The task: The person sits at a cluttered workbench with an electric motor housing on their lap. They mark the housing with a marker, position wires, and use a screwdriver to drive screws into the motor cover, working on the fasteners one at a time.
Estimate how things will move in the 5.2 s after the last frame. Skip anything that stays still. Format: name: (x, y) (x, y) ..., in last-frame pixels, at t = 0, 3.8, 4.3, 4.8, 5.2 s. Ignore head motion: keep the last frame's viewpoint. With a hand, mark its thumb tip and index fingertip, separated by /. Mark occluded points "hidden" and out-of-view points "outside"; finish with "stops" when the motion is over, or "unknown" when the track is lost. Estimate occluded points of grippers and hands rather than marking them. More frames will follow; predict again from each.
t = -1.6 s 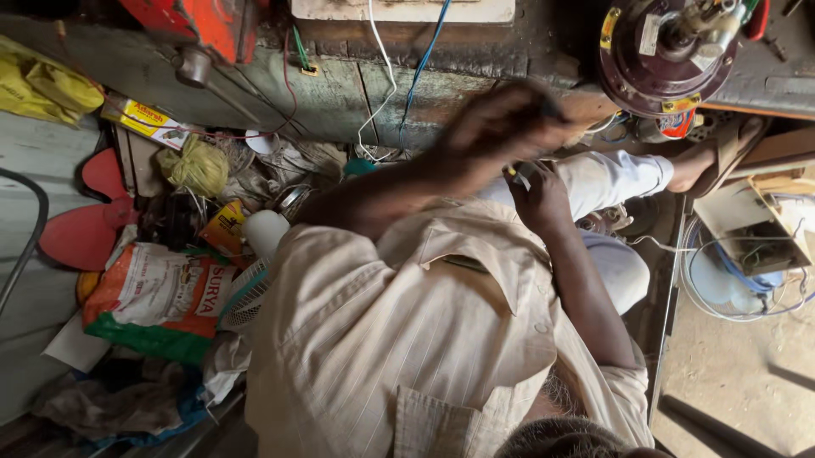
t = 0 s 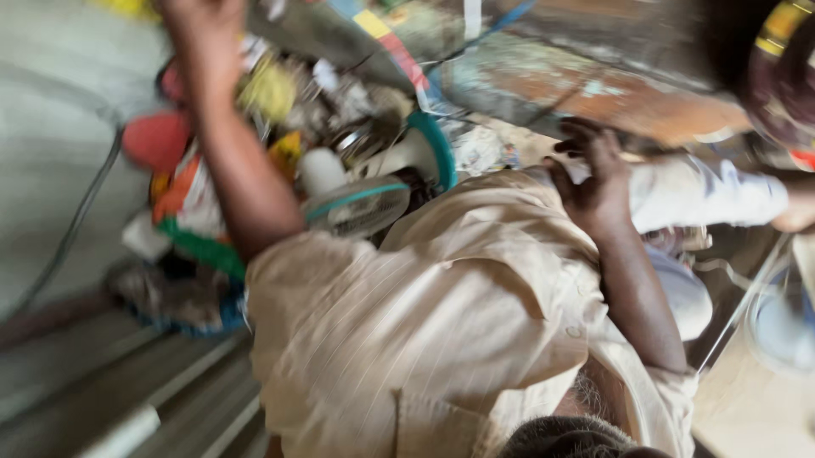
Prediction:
maroon fan motor housing: (792, 70) hidden hidden (788, 110) outside

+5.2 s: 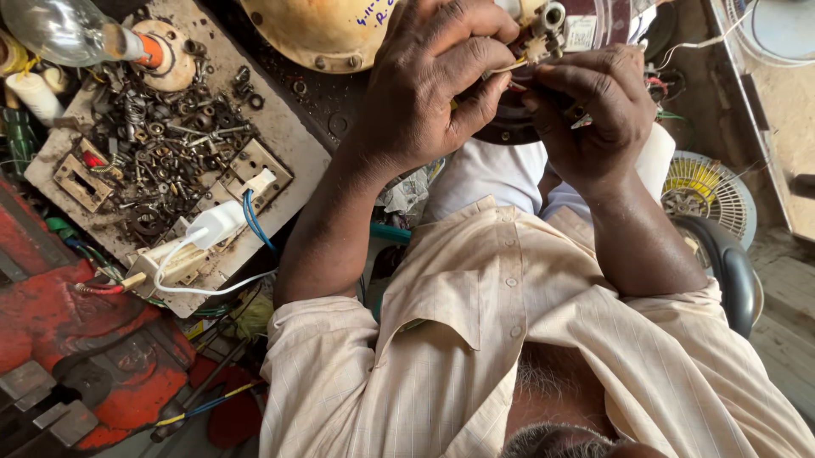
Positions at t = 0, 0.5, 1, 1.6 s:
maroon fan motor housing: (550, 53) (522, 93) (512, 111) (511, 107)
yellow wire: (509, 66) (521, 84) stops
left hand: (501, 77)/(503, 62) (512, 94)/(515, 77) (494, 91)/(506, 70) (488, 89)/(499, 76)
right hand: (526, 93)/(546, 70) (538, 105)/(541, 93) (539, 101)/(535, 89) (543, 97)/(551, 83)

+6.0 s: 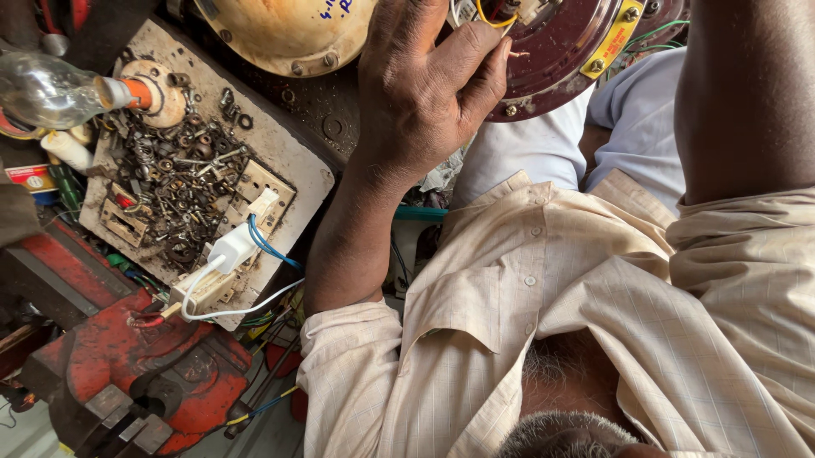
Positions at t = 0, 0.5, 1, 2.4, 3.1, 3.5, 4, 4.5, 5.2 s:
maroon fan motor housing: (545, 32) (542, 19) (531, 18) (521, 25) (525, 32) (521, 31) (520, 34) (535, 27) outside
green-handled screwdriver: hidden hidden hidden (575, 79) (565, 93) (570, 89) (575, 89) (590, 88) (632, 61)
yellow wire: (494, 23) (486, 10) (470, 3) (456, 4) (460, 9) (458, 10) (459, 12) (477, 8) outside
left hand: (505, 44)/(493, 33) (496, 36)/(484, 24) (486, 26)/(478, 17) (477, 29)/(466, 22) (478, 33)/(465, 23) (478, 34)/(467, 23) (479, 34)/(467, 23) (496, 30)/(481, 17) (529, 15)/(513, 2)

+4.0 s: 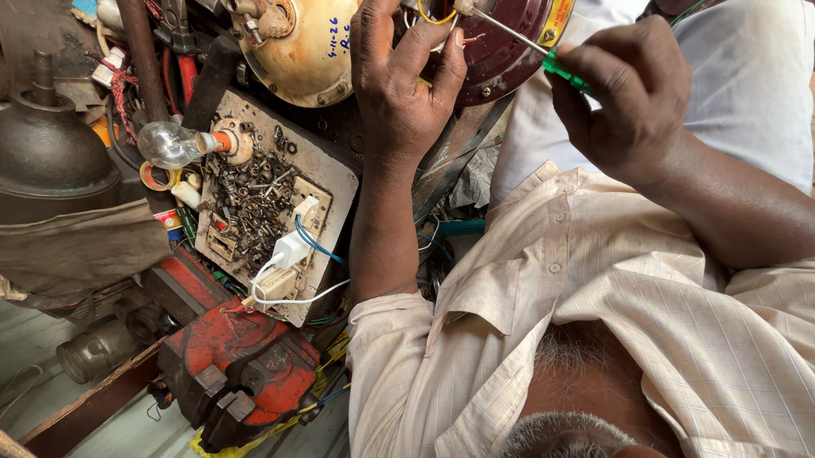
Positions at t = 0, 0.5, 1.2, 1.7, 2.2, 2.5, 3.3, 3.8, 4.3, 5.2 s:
maroon fan motor housing: (492, 25) (501, 15) outside outside outside outside stops
green-handled screwdriver: (549, 57) (558, 52) (601, 20) (588, 28) (586, 23) (586, 22) (602, 11) (601, 12) (594, 18) (595, 17)
yellow wire: (436, 22) (448, 15) outside outside outside outside outside stops
left hand: (458, 35)/(444, 28) (469, 27)/(452, 20) (493, 7)/(474, 1) (487, 10)/(478, 2) (490, 5)/outside (490, 2)/(478, 1) outside stops
right hand: (557, 76)/(571, 47) (559, 68)/(597, 40) (606, 31)/(618, 9) (587, 42)/(603, 12) (585, 38)/(598, 10) (584, 41)/outside (590, 23)/(610, 1) (591, 25)/(614, 2) (583, 29)/(610, 4) (583, 26)/(603, 1)

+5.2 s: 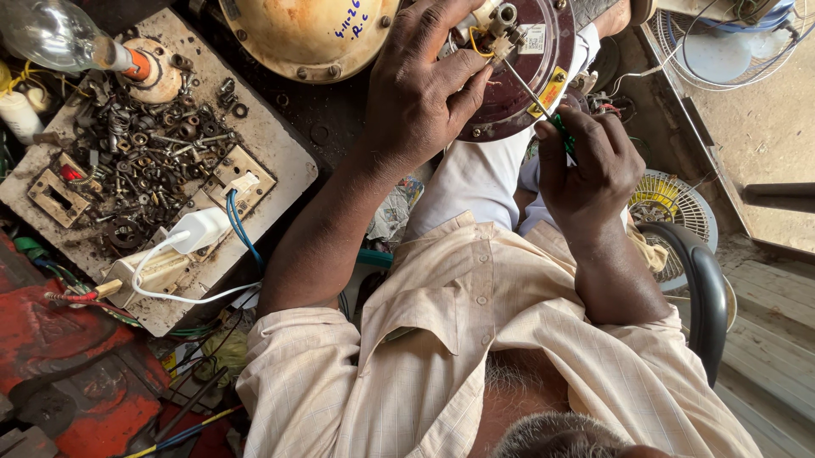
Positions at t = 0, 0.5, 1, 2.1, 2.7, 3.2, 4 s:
maroon fan motor housing: (499, 59) (499, 61) (499, 60) (491, 58) (484, 50) (480, 60) (483, 65)
green-handled screwdriver: (550, 118) (550, 116) (547, 116) (536, 106) (528, 104) (542, 127) (537, 136)
yellow wire: (483, 53) (483, 56) (482, 54) (475, 55) (463, 49) (457, 53) (455, 62)
left hand: (486, 69)/(482, 58) (482, 71)/(483, 61) (484, 71)/(485, 62) (481, 73)/(476, 67) (471, 71)/(462, 68) (462, 79)/(454, 59) (459, 89)/(459, 79)
right hand: (538, 121)/(560, 110) (536, 120)/(561, 105) (533, 121)/(556, 109) (529, 127)/(540, 107) (521, 123)/(531, 103) (532, 137)/(547, 127) (526, 143)/(539, 133)

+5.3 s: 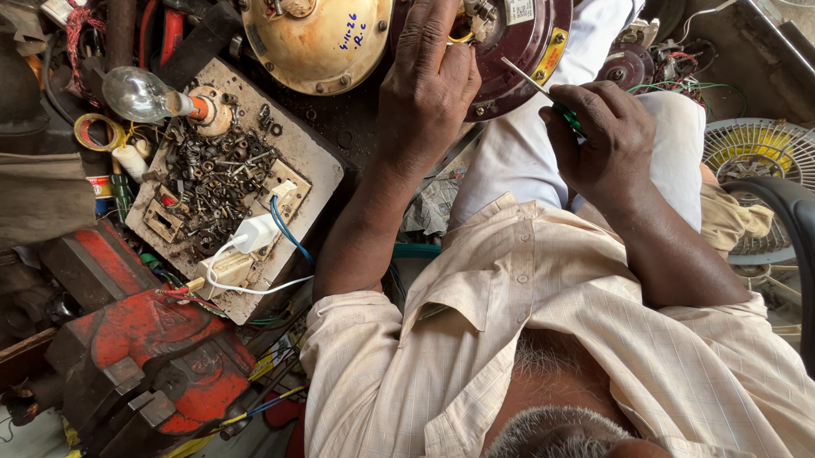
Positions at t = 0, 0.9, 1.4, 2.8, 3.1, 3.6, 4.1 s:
left hand: (465, 47)/(458, 57) (468, 50)/(459, 52) (474, 51)/(469, 43) (465, 57)/(469, 31) (462, 57)/(465, 27) (455, 63)/(460, 37) (452, 60)/(461, 38)

